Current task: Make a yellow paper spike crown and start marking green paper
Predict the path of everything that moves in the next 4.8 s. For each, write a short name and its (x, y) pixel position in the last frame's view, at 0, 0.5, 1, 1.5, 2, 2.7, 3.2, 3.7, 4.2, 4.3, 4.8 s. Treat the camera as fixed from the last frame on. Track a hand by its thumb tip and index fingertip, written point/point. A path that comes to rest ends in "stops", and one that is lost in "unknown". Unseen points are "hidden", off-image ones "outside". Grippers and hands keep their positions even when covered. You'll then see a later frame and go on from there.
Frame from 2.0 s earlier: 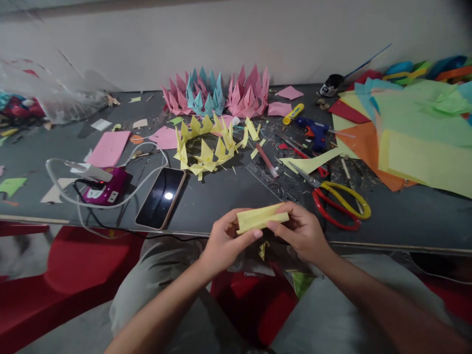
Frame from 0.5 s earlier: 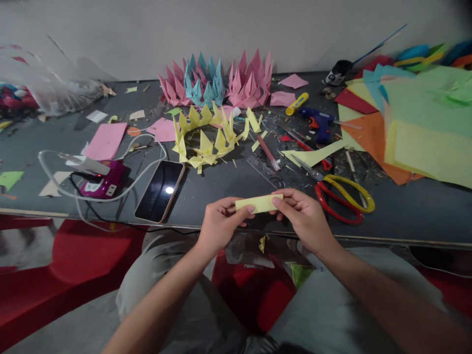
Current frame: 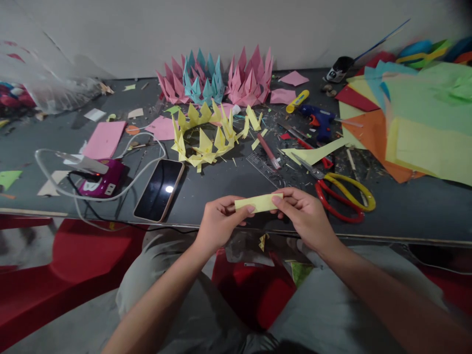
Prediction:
small folded yellow paper: (259, 204) (259, 204) (254, 207) (252, 204) (252, 203) (248, 199) (255, 217) (252, 222) (248, 229) (247, 226) (271, 216)
left hand: (255, 208)/(251, 204) (254, 207)/(251, 205) (243, 209)/(243, 212) (243, 209)/(247, 204) (243, 216)/(246, 202) (237, 209)/(240, 201) (250, 230)/(256, 223) (249, 220)/(253, 224) (257, 226)/(260, 231) (256, 223)/(261, 229) (246, 210)/(249, 204)
right hand: (272, 198)/(270, 198) (272, 197)/(269, 199) (266, 200)/(265, 204) (262, 199)/(257, 197) (263, 216)/(258, 212) (272, 202)/(274, 208) (258, 232)/(253, 218) (259, 220)/(258, 219) (263, 228)/(260, 230) (263, 226)/(259, 227) (282, 211)/(278, 214)

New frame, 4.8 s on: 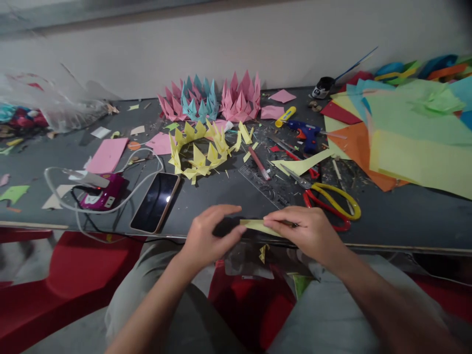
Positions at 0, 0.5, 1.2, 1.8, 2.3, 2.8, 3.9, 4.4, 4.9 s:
small folded yellow paper: (258, 226) (255, 225) (249, 207) (252, 216) (245, 225) (248, 217) stops
left hand: (235, 221)/(239, 215) (249, 232)/(255, 228) (229, 217)/(235, 214) (252, 233)/(251, 210) (236, 213)/(231, 227) (236, 204)/(233, 204) (243, 210)/(246, 207) stops
right hand: (268, 221)/(265, 225) (264, 222)/(257, 225) (286, 203)/(286, 205) (255, 218)/(256, 225) (257, 208)/(267, 223) (255, 203)/(260, 209) (259, 207)/(248, 205) stops

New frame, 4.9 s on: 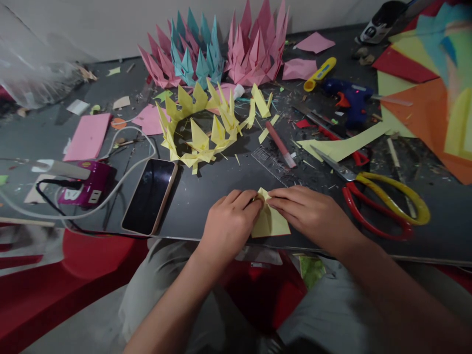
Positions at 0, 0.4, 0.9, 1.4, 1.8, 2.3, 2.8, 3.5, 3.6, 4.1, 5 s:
left hand: (259, 209)/(260, 206) (260, 207)/(260, 206) (264, 210)/(266, 199) (267, 221)/(268, 200) (264, 225)/(267, 201) (256, 209)/(259, 199) (256, 214)/(265, 203) (254, 215)/(265, 204) (254, 216)/(265, 204) (256, 215)/(266, 204) (264, 214)/(267, 203)
right hand: (279, 206)/(267, 204) (279, 208)/(266, 205) (274, 211)/(264, 204) (280, 207)/(279, 212) (269, 201)/(259, 189) (273, 205)/(260, 190) (282, 210)/(265, 203) (287, 207)/(264, 204) (286, 207)/(264, 204) (284, 208)/(266, 204) (278, 211)/(267, 205)

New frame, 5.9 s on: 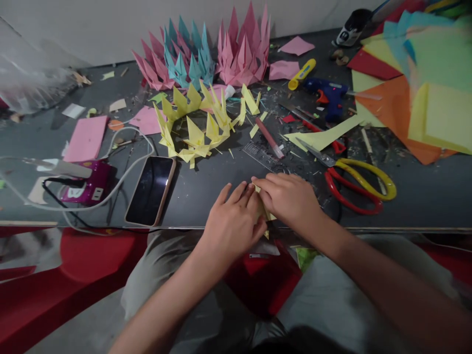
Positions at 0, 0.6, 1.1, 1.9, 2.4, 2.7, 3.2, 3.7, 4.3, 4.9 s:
left hand: (260, 213)/(258, 194) (260, 218)/(251, 202) (265, 210)/(263, 193) (258, 207)/(261, 189) (247, 210)/(254, 193) (256, 201)/(257, 203) (255, 194)/(248, 205) (252, 193)/(248, 199) (255, 203)/(257, 200) (255, 204)/(255, 203)
right hand: (263, 187)/(253, 182) (276, 192)/(266, 192) (287, 200)/(279, 201) (271, 208)/(271, 198) (268, 210)/(263, 198) (272, 196)/(273, 182) (267, 190)/(273, 195) (266, 194)/(263, 196) (274, 198)/(262, 197) (273, 199)/(261, 199)

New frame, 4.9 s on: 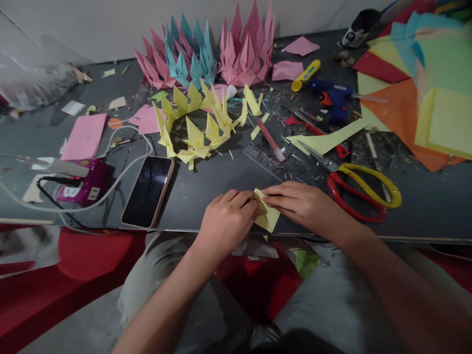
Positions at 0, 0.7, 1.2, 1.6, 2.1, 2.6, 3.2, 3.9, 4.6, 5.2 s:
small folded yellow paper: (265, 212) (268, 221) (266, 213) (264, 214) (264, 213) (264, 214) (262, 212) (263, 213) (260, 204) (260, 207)
left hand: (254, 208)/(255, 207) (263, 206)/(262, 200) (260, 210)/(258, 210) (255, 224)/(257, 211) (254, 211)/(255, 205) (252, 214)/(258, 203) (245, 208)/(257, 200) (255, 203)/(266, 197) (251, 202)/(248, 204) (250, 201)/(249, 205)
right hand: (274, 204)/(261, 203) (270, 207)/(264, 206) (270, 202)/(263, 197) (263, 200)/(255, 193) (264, 201)/(257, 196) (264, 202)/(258, 200) (272, 203)/(267, 205) (272, 214)/(265, 196) (265, 195)/(252, 187) (260, 195)/(250, 194)

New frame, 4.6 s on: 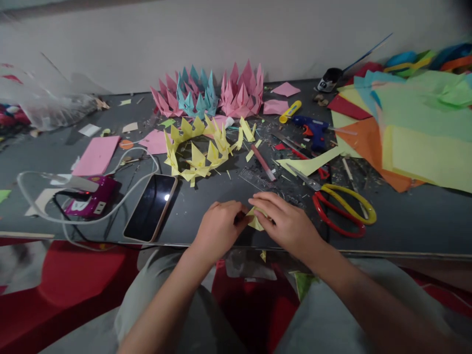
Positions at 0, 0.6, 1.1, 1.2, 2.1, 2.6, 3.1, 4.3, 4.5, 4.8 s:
left hand: (247, 218)/(245, 219) (246, 216)/(246, 220) (243, 220)/(245, 221) (242, 221)/(245, 221) (238, 226)/(242, 225) (258, 242)/(257, 222) (258, 236)/(259, 218) (247, 233)/(251, 222) (253, 230)/(254, 225) (248, 224)/(256, 219)
right hand: (259, 211)/(248, 203) (255, 211)/(247, 210) (258, 215)/(250, 216) (259, 214)/(251, 216) (263, 217)/(253, 218) (263, 217)/(250, 216) (263, 215)/(258, 217) (258, 236)/(253, 221) (260, 230)/(254, 229) (267, 228)/(260, 229)

